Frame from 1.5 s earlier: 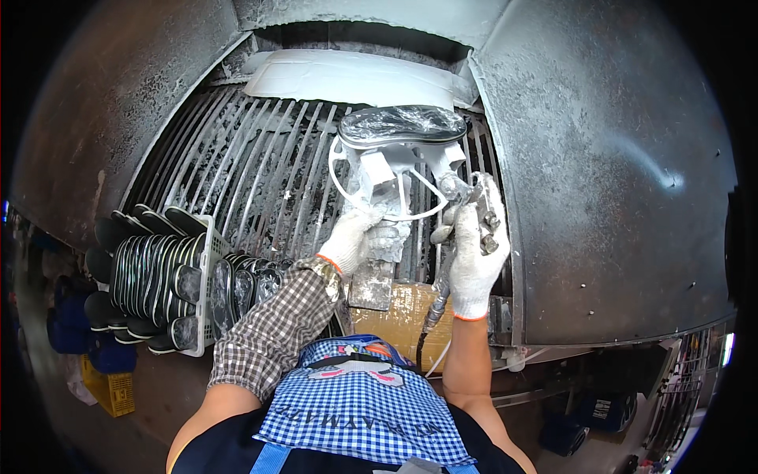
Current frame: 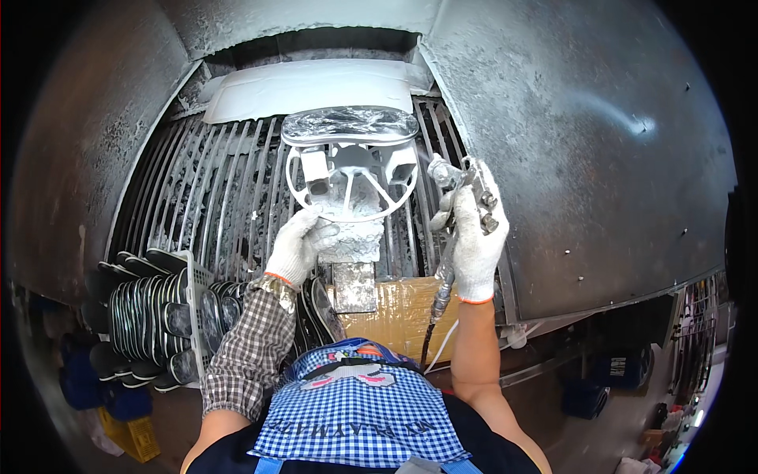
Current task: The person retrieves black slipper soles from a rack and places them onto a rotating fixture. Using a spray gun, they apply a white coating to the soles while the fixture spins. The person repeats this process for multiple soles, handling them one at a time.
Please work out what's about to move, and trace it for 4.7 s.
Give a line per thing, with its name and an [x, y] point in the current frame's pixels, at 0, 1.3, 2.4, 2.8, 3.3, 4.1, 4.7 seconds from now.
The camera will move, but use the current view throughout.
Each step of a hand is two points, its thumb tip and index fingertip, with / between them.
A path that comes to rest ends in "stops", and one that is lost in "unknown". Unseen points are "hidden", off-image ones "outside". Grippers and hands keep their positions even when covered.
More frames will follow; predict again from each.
metal spray gun: [462, 187] [468, 211] [451, 195] [432, 205] [441, 182] [487, 181] [493, 204]
film-covered black slipper sole: [349, 126] [355, 125] [355, 127] [351, 127] [354, 127] [364, 128] [368, 129]
left hand: [310, 212]/[322, 205] [305, 216]/[320, 208] [265, 184]/[275, 177] [288, 209]/[303, 213] [301, 217]/[325, 215] [280, 206]/[307, 202] [277, 201]/[297, 199]
right hand: [461, 190]/[472, 164] [475, 217]/[476, 186] [454, 198]/[454, 171] [435, 217]/[438, 183] [441, 188]/[446, 160] [486, 184]/[493, 161] [490, 211]/[497, 185]

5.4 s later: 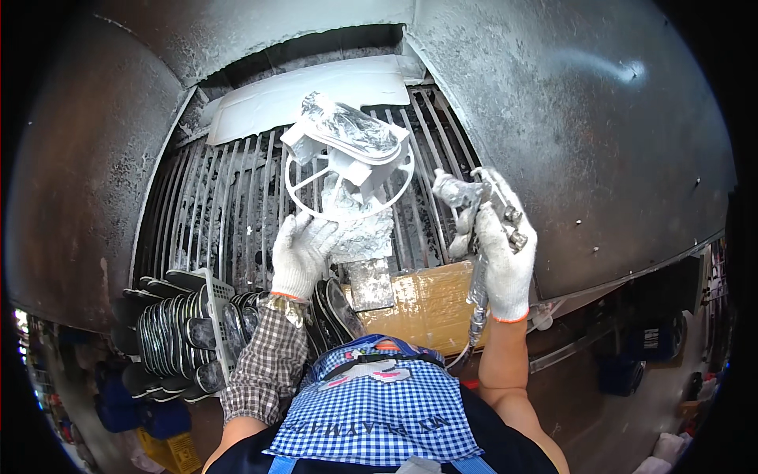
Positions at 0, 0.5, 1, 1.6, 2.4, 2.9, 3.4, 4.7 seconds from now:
metal spray gun: [475, 200] [458, 203] [416, 178] [421, 183] [455, 248] [459, 269] [451, 275] [438, 269]
film-covered black slipper sole: [349, 127] [343, 131] [337, 133] [337, 128] [335, 126] [334, 127] [216, 188] [258, 240]
left hand: [287, 217]/[314, 209] [262, 209]/[284, 203] [295, 222]/[316, 220] [288, 218]/[317, 207] [338, 172]/[348, 167] [351, 140]/[337, 122] [209, 190]/[206, 182] [260, 244]/[265, 241]
right hand: [484, 206]/[483, 175] [459, 213]/[459, 177] [416, 187]/[417, 153] [413, 199]/[425, 159] [449, 258]/[457, 228] [454, 277]/[461, 252] [447, 282]/[453, 260] [432, 276]/[444, 249]

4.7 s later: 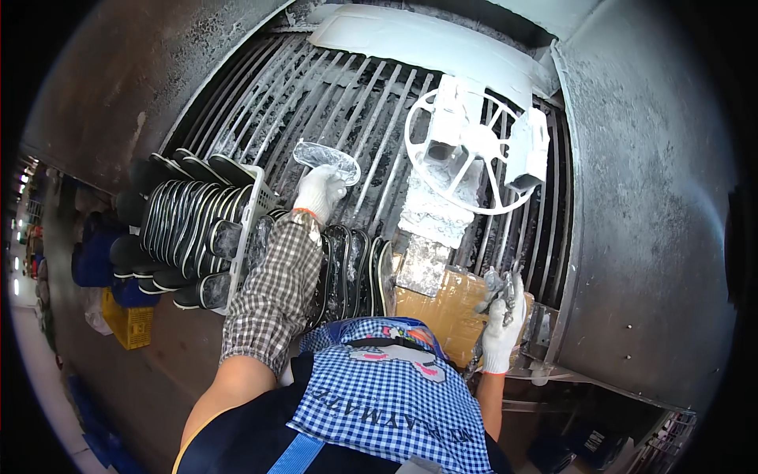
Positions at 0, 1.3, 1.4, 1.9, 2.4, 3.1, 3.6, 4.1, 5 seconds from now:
metal spray gun: [502, 292] [595, 254] [596, 256] [592, 256] [568, 282] [550, 282] [552, 292] [551, 301] [535, 244]
film-covered black slipper sole: hidden hidden hidden hidden hidden [211, 222] [513, 119] stops
left hand: [331, 166]/[336, 165] [518, 323]/[522, 319] [519, 323]/[522, 320] [524, 329]/[529, 318] [367, 250]/[364, 232] [182, 206]/[175, 182] [394, 73]/[395, 44] [454, 76]/[445, 56] [408, 171]/[407, 158]
right hand: [497, 297]/[515, 275] [601, 263]/[605, 233] [602, 264]/[606, 234] [603, 265]/[610, 239] [568, 283]/[583, 266] [544, 287]/[560, 268] [544, 297]/[562, 279] [544, 304]/[561, 288] [529, 259]/[546, 219]

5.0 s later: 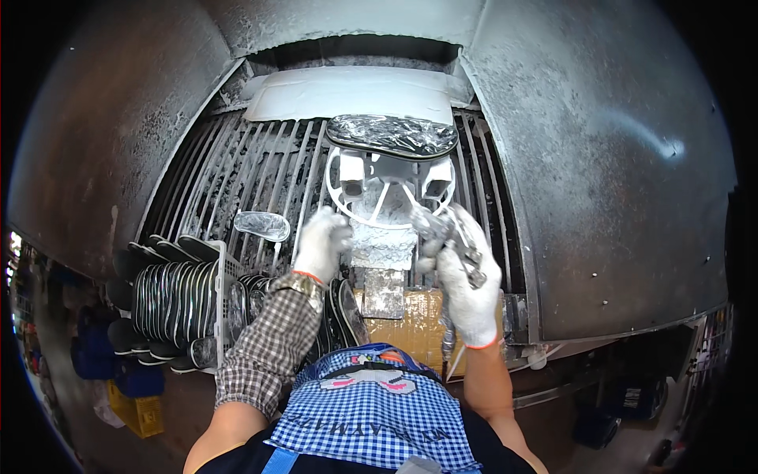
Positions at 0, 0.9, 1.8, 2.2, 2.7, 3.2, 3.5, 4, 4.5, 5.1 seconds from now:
metal spray gun: [447, 236] [423, 201] [476, 207] [493, 211] [521, 215] [507, 233] [499, 231] [477, 222] [477, 203] [490, 196]
left hand: [338, 213]/[337, 203] [383, 223]/[390, 215] [365, 224]/[375, 217] [344, 220]/[356, 212] [321, 207]/[330, 203] [356, 219]/[370, 216] [335, 215]/[349, 210] [307, 197]/[322, 196] [293, 178]/[308, 178] [287, 159]/[306, 162]
right hand: [442, 250]/[453, 212] [421, 219]/[433, 180] [472, 218]/[483, 187] [491, 220]/[502, 191] [522, 219]/[531, 193] [511, 242]/[520, 208] [504, 243]/[509, 208] [478, 233]/[483, 198] [472, 215]/[480, 185] [485, 208]/[495, 179]

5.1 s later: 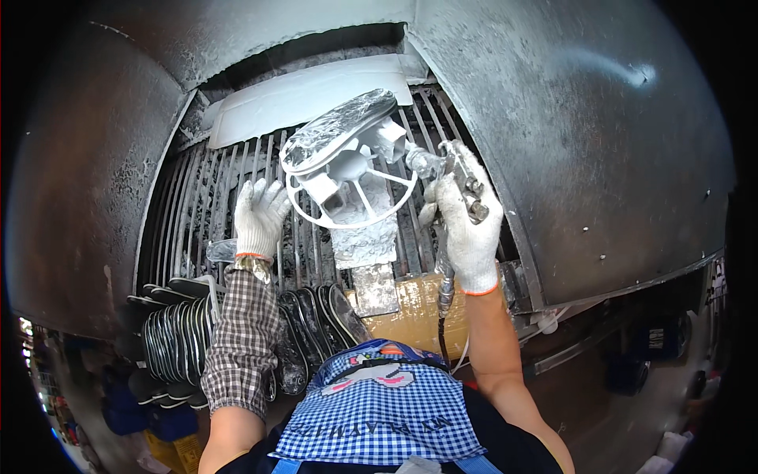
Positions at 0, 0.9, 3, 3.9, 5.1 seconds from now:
metal spray gun: [443, 171] [460, 162] [464, 219] [427, 190] [446, 223]
left hand: [245, 183]/[266, 180] [307, 222]/[332, 217] [289, 224]/[317, 215] [248, 201]/[269, 193] [318, 237]/[330, 232]
right hand: [439, 186]/[446, 152] [454, 171]/[465, 140] [470, 230]/[474, 188] [427, 204]/[430, 166] [437, 238]/[448, 202]

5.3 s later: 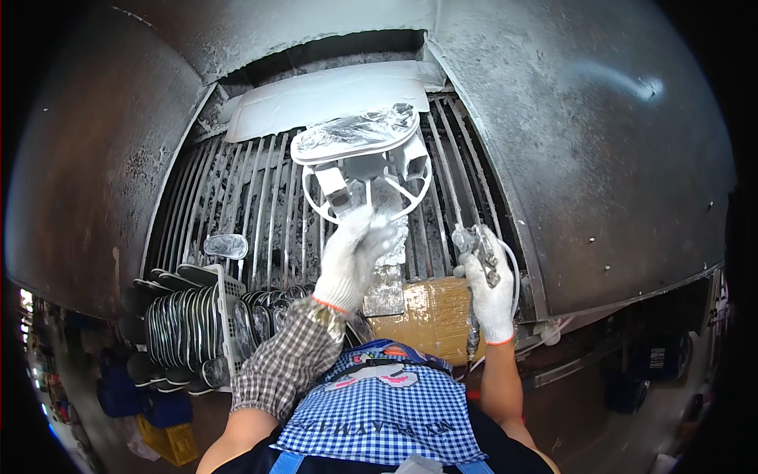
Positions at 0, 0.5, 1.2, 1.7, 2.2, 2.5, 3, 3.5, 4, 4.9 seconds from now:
metal spray gun: [476, 248] [474, 281] [459, 290] [459, 288] [452, 292] [453, 293] [469, 295] [488, 296] [486, 293] [475, 269]
film-covered black slipper sole: [355, 133] [350, 136] [229, 202] [292, 239] [280, 242] stops
film-covered black slipper sole: hidden hidden [347, 313] [347, 313] [347, 313] [352, 318] [357, 312] [411, 177] [356, 130] [353, 133]
left hand: [357, 215]/[369, 209] [382, 137]/[377, 134] [227, 206]/[225, 199] [291, 240]/[294, 232] [311, 248]/[311, 254] [350, 294]/[338, 284] [352, 289]/[345, 278] [344, 171]/[339, 141] [300, 130]/[302, 114] [285, 152]/[274, 144]
right hand: [468, 258]/[477, 232] [468, 289]/[477, 264] [453, 297]/[461, 272] [454, 294]/[463, 270] [446, 300]/[454, 277] [447, 300]/[455, 277] [461, 301]/[471, 280] [480, 299]/[491, 281] [478, 300]/[490, 281] [471, 276]/[479, 251]

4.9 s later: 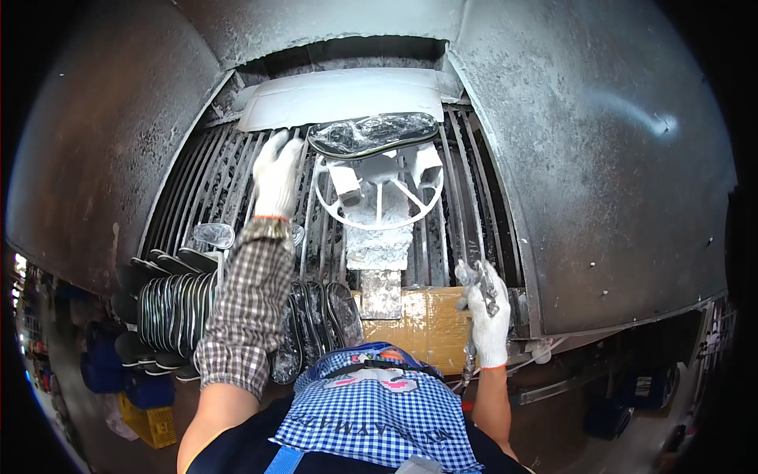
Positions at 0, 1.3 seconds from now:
metal spray gun: [478, 283] [446, 198]
left hand: [303, 145]/[293, 136] [366, 231]/[375, 218]
right hand: [474, 290]/[485, 265] [442, 213]/[454, 181]

